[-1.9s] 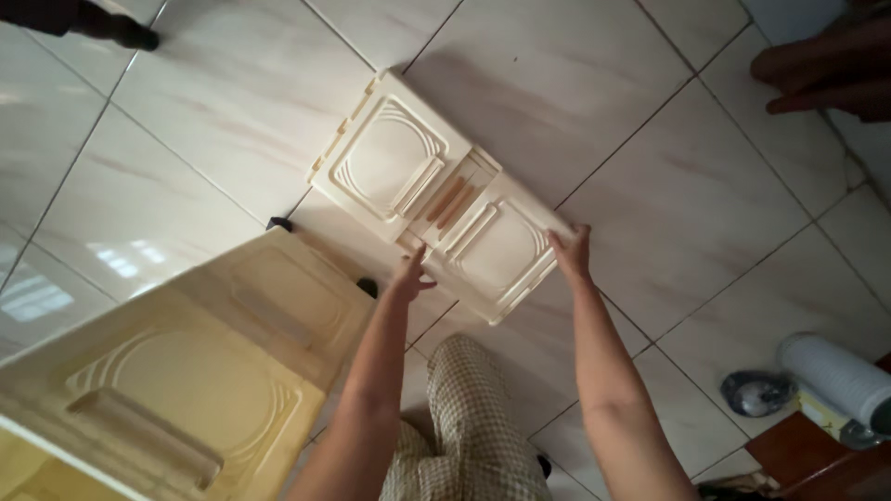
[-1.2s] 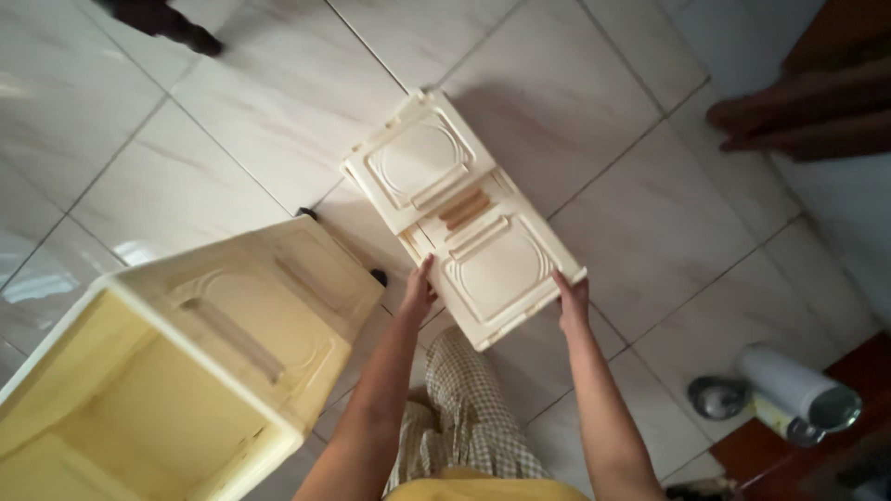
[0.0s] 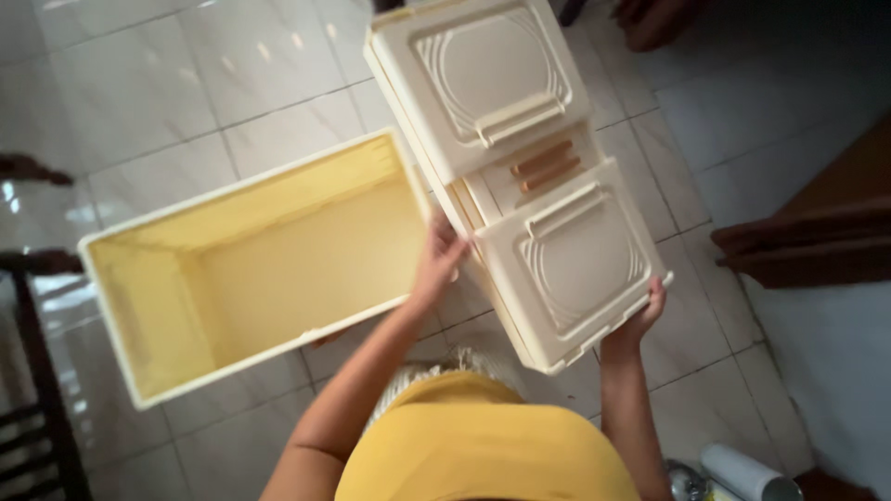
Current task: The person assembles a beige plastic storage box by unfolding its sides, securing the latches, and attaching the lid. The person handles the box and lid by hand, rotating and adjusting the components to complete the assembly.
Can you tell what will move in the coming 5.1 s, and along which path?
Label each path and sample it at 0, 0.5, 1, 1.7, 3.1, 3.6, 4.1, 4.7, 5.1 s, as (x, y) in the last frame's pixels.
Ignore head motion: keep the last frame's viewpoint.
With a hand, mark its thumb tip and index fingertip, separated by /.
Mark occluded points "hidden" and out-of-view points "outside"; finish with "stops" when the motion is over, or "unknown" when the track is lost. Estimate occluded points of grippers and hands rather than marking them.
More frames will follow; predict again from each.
beige folding storage box with orange door handles: (518, 178) (467, 149) (450, 145) (415, 131) (374, 126) (387, 128) (383, 126) (392, 119) (390, 127)
left hand: (466, 236)/(448, 202) (237, 151)/(218, 140) (239, 166)/(238, 152) (258, 234)/(254, 228) (252, 249)/(249, 242) (252, 240)/(255, 227) (243, 245)/(253, 229) (259, 242)/(263, 226) (293, 236)/(257, 222)
right hand: (655, 285)/(631, 259) (642, 195)/(616, 176) (639, 125)/(610, 108) (559, 11)/(537, 23) (499, 27)/(501, 23) (533, 97)/(527, 86) (528, 96)/(527, 85) (538, 79)/(535, 71) (528, 106)/(536, 62)

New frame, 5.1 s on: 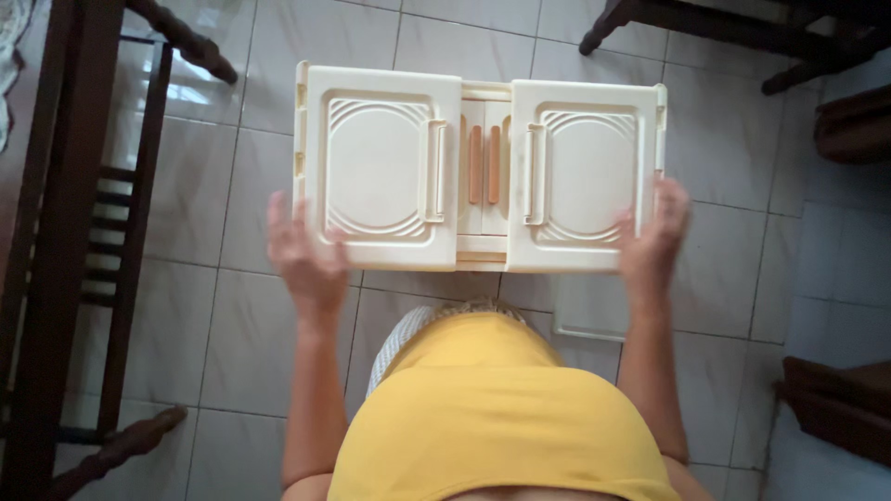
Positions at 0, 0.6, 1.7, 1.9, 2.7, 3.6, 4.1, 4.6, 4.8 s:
beige folding storage box with orange door handles: (480, 170) (464, 207) (430, 213) (426, 209) (430, 193) (447, 200) (448, 201) (440, 204) (439, 204)
left hand: (334, 230)/(306, 201) (447, 264)/(433, 217) (248, 245)/(261, 228) (185, 236)/(204, 228) (312, 230)/(314, 218) (446, 192)/(435, 168) (445, 189)/(430, 162) (441, 168)/(430, 155) (440, 166)/(426, 151)
right hand: (624, 214)/(655, 178) (481, 277)/(485, 247) (690, 232)/(671, 208) (712, 228)/(694, 201) (677, 201)/(694, 184) (451, 194)/(466, 194) (451, 191)/(462, 193) (433, 226)/(452, 171) (454, 259)/(437, 194)

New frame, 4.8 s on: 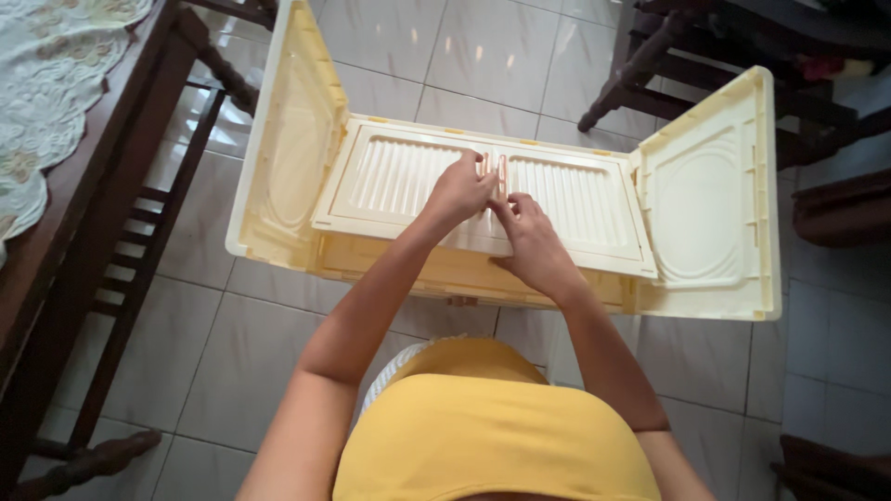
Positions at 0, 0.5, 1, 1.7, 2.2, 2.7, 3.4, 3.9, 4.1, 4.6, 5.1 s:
beige folding storage box with orange door handles: (484, 212) (458, 241) (480, 258) (516, 283) (502, 276) (500, 274) (527, 277) (536, 253) (536, 253) (443, 234) (394, 265)
left hand: (492, 175)/(477, 160) (426, 148)/(414, 118) (234, 246)/(224, 208) (375, 144)/(382, 114) (387, 144)/(391, 130) (379, 149)/(388, 132) (373, 141)/(384, 120) (323, 251)/(299, 185) (370, 297)/(345, 247) (546, 211)/(551, 166) (589, 185)/(597, 148)
right hand: (494, 267)/(489, 201) (470, 208)/(482, 179) (488, 176)/(465, 146) (426, 164)/(422, 123) (396, 139)/(396, 121) (393, 135)/(400, 129) (408, 135)/(421, 113) unknown

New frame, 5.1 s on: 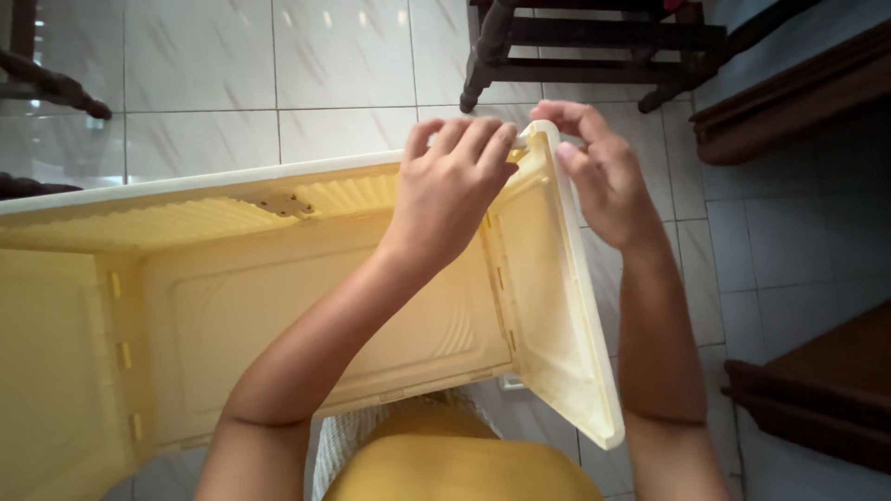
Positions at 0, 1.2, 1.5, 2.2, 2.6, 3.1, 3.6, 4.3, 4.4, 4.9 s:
beige folding storage box with orange door handles: (320, 299) (317, 302) (320, 298) (320, 291) (346, 284) (346, 284) (365, 279) (376, 273) (375, 271) (368, 271)
left hand: (508, 167)/(506, 127) (511, 159)/(512, 130) (483, 171)/(501, 135) (489, 165)/(503, 129) (471, 204)/(510, 170) (318, 260)/(309, 236) (325, 258)/(308, 230) (327, 238)/(314, 225) (329, 236)/(314, 223) (327, 241)/(305, 231)
right hand: (566, 147)/(545, 110) (550, 181)/(534, 143) (553, 184)/(535, 144) (556, 176)/(536, 140) (651, 167)/(649, 114) (560, 310)/(557, 289) (433, 251)/(438, 220) (435, 235)/(439, 206) stops

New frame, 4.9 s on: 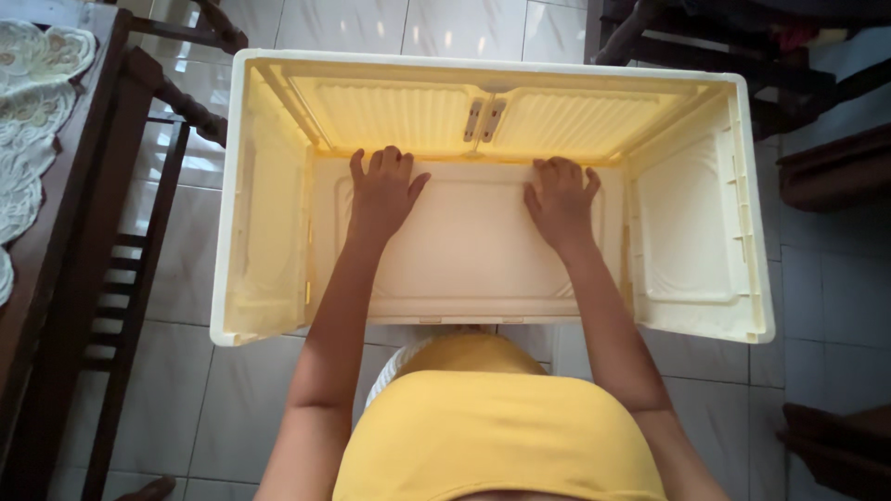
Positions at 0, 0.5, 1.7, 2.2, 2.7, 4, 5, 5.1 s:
beige folding storage box with orange door handles: (476, 206) (466, 216) (380, 270) (317, 261) (291, 250) (477, 197) (497, 138) (497, 136)
left hand: (425, 176)/(406, 163) (424, 215)/(401, 184) (313, 339)/(298, 293) (327, 335)/(328, 300) (333, 332)/(331, 307) (362, 335)/(338, 330) (592, 267)/(582, 236) (605, 258)/(593, 231)
right hand: (529, 190)/(540, 163) (548, 199)/(565, 184) (384, 349)/(379, 304) (375, 333)/(361, 302) (386, 342)/(361, 309) (434, 344)/(400, 305) (646, 254)/(661, 224) (621, 255)/(641, 223)

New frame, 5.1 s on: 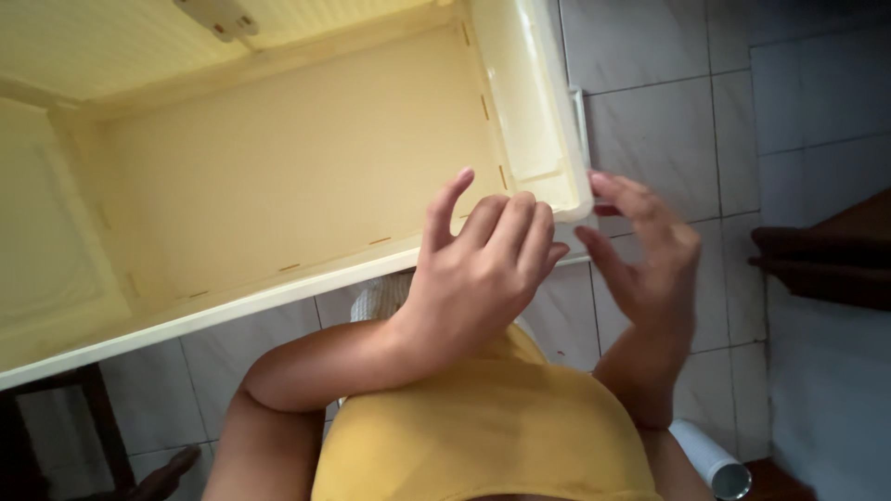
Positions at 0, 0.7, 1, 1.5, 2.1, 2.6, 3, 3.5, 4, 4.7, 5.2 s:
beige folding storage box with orange door handles: (299, 164) (319, 145) (318, 142) (297, 142) (318, 148) (292, 104) (290, 94) (292, 111) (276, 157) (349, 175) (353, 180)
left hand: (549, 239)/(531, 206) (549, 219)/(532, 214) (548, 216)/(536, 207) (457, 279)/(410, 228) (292, 284)/(160, 286) (105, 224)/(48, 155) (455, 260)/(440, 203) (462, 278)/(448, 246) (312, 371)/(333, 318) (237, 384)/(286, 321) (131, 360)/(218, 308)
right hand: (575, 223)/(598, 182) (557, 210)/(582, 173) (562, 206)/(586, 166) (554, 243)/(567, 192) (585, 223)/(610, 197) (627, 176)/(617, 131) (495, 155)/(483, 143) (509, 149)/(490, 136) (456, 206)/(453, 186) (434, 207)/(417, 197) (435, 202)/(414, 197)

